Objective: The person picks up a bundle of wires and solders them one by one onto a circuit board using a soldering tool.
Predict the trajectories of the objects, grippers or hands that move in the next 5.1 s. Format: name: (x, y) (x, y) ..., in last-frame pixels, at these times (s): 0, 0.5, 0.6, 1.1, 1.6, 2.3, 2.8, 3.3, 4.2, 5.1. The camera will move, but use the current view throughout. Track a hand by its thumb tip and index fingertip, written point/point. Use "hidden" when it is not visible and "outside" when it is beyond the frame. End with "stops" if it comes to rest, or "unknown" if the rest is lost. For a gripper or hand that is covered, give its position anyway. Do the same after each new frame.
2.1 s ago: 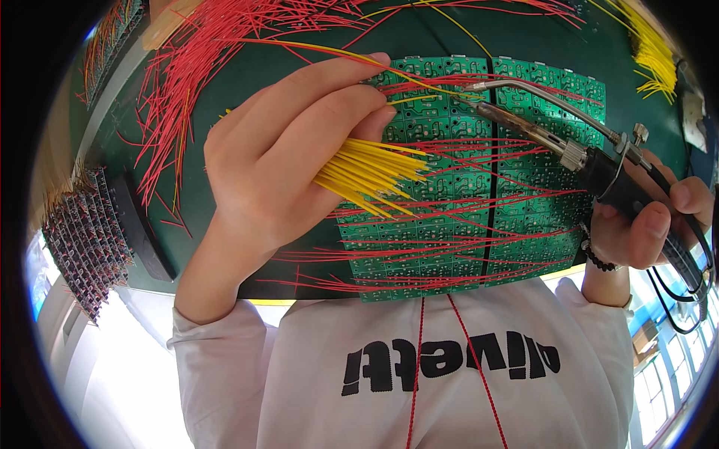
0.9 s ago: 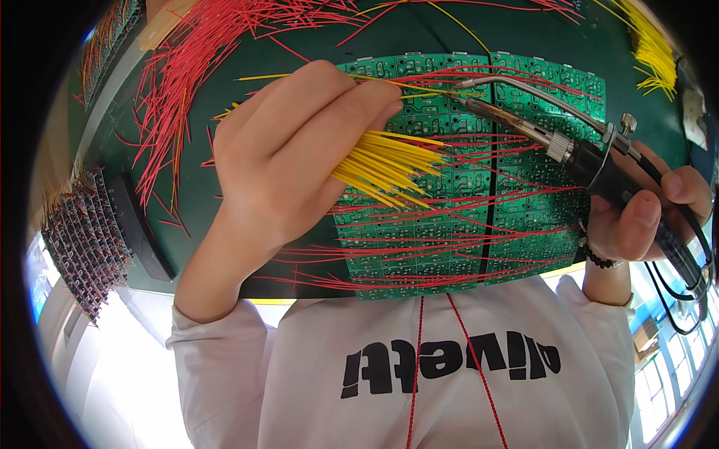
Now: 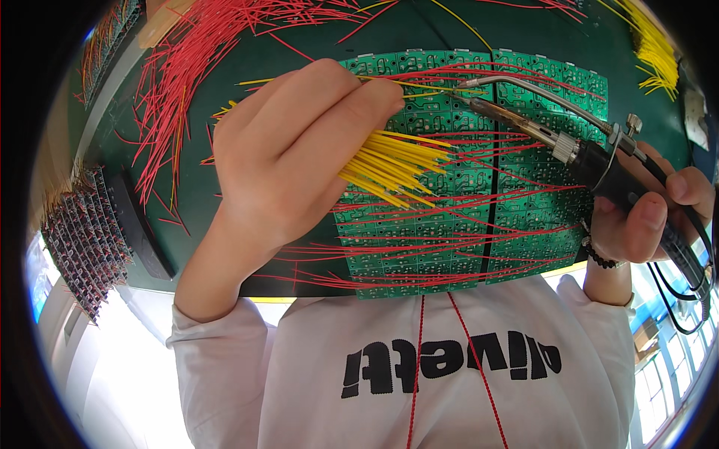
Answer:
bundle of yellow wires: (363, 159) (365, 161) (365, 161) (348, 148) (69, 177) (441, 203) (496, 245) (423, 118) (449, 133) (447, 133)
soldering iron with solder feed tube: (595, 166) (592, 164) (598, 166) (642, 167) (650, 160) (649, 173) (646, 173) (633, 161) (626, 151) (643, 155)
left hand: (369, 100)/(380, 81) (375, 101)/(382, 82) (375, 102)/(383, 82) (359, 99)/(363, 73) unknown
right hand: (625, 192)/(661, 175) (627, 190)/(661, 172) (633, 196)/(669, 177) (677, 172)/(694, 149) (686, 183)/(700, 178) (684, 198)/(698, 170) (686, 203)/(699, 174) (681, 195)/(686, 174) (679, 179)/(650, 152) (684, 167)/(695, 145)

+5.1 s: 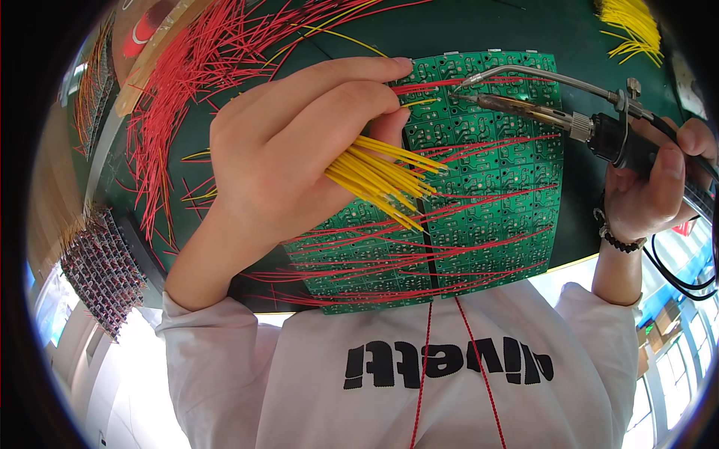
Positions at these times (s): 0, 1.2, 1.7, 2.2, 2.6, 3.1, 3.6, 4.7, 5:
bundle of yellow wires: (348, 165) hidden hidden hidden (325, 161) (77, 227) (107, 103) (340, 164) (360, 165)
soldering iron with solder feed tube: (608, 136) (600, 141) (596, 140) (615, 139) (632, 142) (644, 129) (647, 134) (646, 137) (626, 134)
right hand: (664, 143)/(678, 110) (627, 161)/(678, 122) (630, 163)/(676, 120) (666, 150)/(686, 111) unknown

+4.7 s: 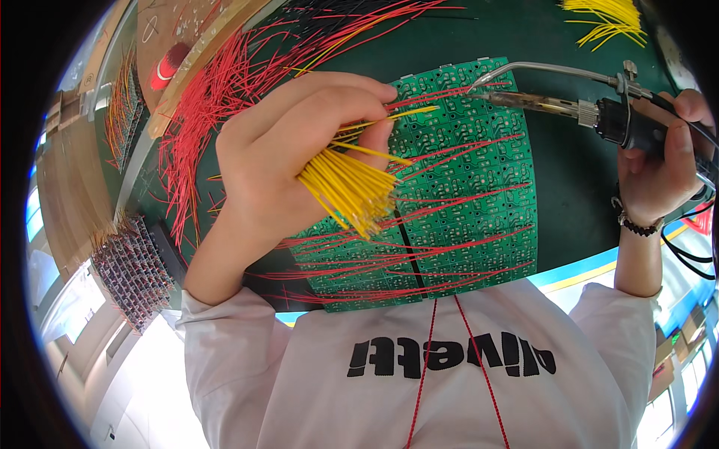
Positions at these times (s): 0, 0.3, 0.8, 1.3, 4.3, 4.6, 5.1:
bundle of yellow wires: (324, 180) (344, 180) (338, 185) (345, 186) (363, 177) stops
soldering iron with solder feed tube: (613, 120) (608, 126) (610, 129) (603, 131) (598, 133) (609, 132) (603, 128)
left hand: (375, 120)/(378, 103) (378, 121)/(379, 106) (384, 128)/(385, 112) (390, 128)/(395, 110) (387, 126)/(391, 112) unknown
right hand: (668, 120)/(661, 133) (660, 133)/(651, 125) (681, 133)/(681, 97) (666, 121)/(663, 95) (626, 153)/(659, 109) (657, 128)/(660, 87) (652, 138)/(660, 95)

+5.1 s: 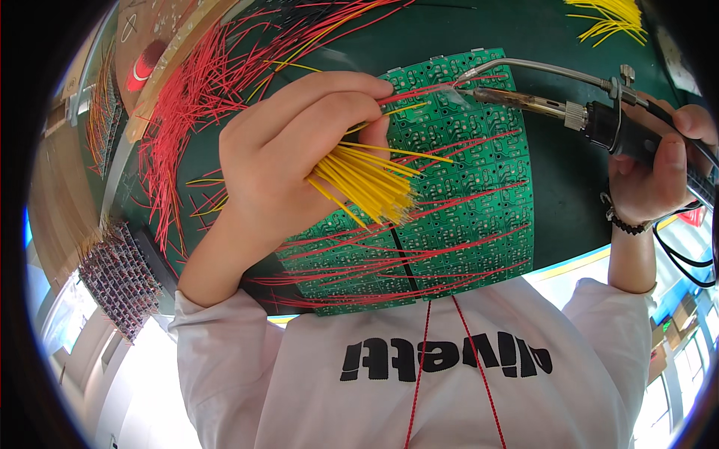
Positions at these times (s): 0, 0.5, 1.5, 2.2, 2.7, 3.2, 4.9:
bundle of yellow wires: (339, 174) (118, 171) (326, 165) (352, 158) (355, 157) (354, 156) hidden
soldering iron with solder feed tube: (603, 125) (613, 120) (633, 98) (607, 123) (602, 127) (613, 126) (606, 136)
left hand: (365, 123)/(366, 106) (152, 91)/(207, 42) (385, 112)/(401, 98) (391, 113)/(395, 104) (390, 114)/(394, 105) (391, 114)/(389, 106) unknown
right hand: (655, 139)/(665, 95) (657, 107)/(636, 110) (681, 119)/(679, 105) (672, 141)/(668, 109) (662, 134)/(658, 102) (661, 137)/(668, 128) (656, 152)/(674, 121)

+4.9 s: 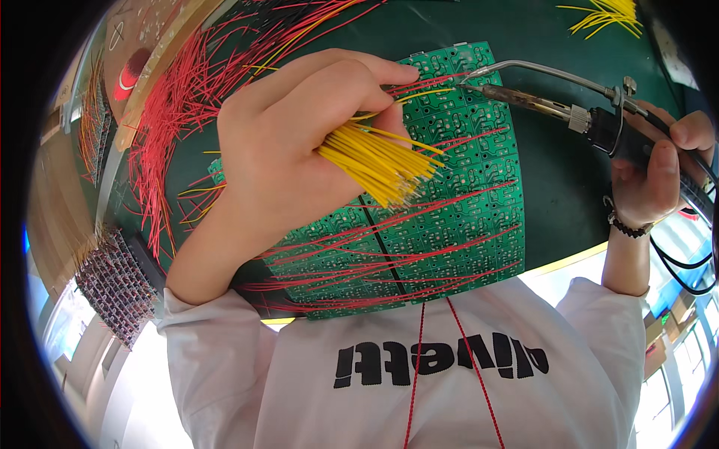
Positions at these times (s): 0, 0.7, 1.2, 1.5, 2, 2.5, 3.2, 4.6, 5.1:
bundle of yellow wires: hidden (346, 152) (286, 148) (84, 151) hidden (361, 145) (385, 147) (375, 114) (118, 344)
soldering iron with solder feed tube: (606, 129) (631, 124) (631, 74) (624, 80) (622, 78) (628, 95) (610, 121) (621, 104) (675, 78)
right hand: (657, 145)/(675, 114) (679, 135)/(677, 111) unknown

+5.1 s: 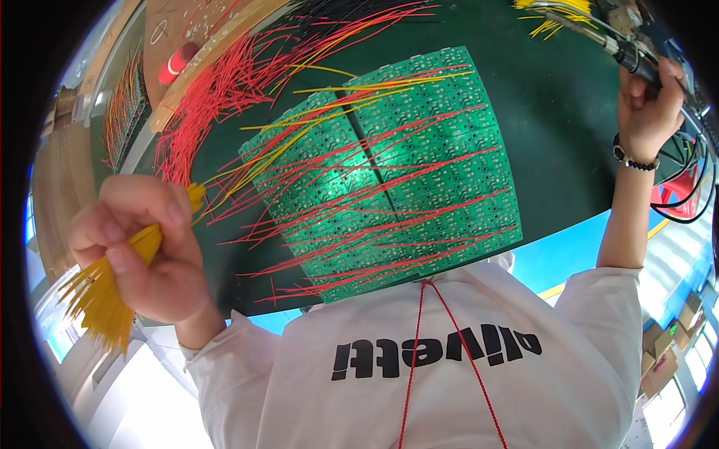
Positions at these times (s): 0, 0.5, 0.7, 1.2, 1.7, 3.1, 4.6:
bundle of yellow wires: (129, 258) (208, 283) (216, 285) (218, 274) (237, 268) (260, 257) (205, 243)
soldering iron with solder feed tube: (629, 56) (606, 158) (555, 190) (488, 180) (475, 169) (468, 168) (438, 190)
left hand: (111, 258)/(107, 213) (223, 257)/(204, 240) (236, 242)/(221, 235) (243, 227)/(227, 229) (251, 207)/(242, 205) (268, 198)/(262, 193) (229, 197)/(218, 192)
right hand: (665, 74)/(659, 70) (648, 163)/(680, 111) (591, 160)/(643, 170) (556, 161)/(548, 84) (509, 158)/(487, 176) (478, 164)/(483, 168) (459, 146)/(495, 134)

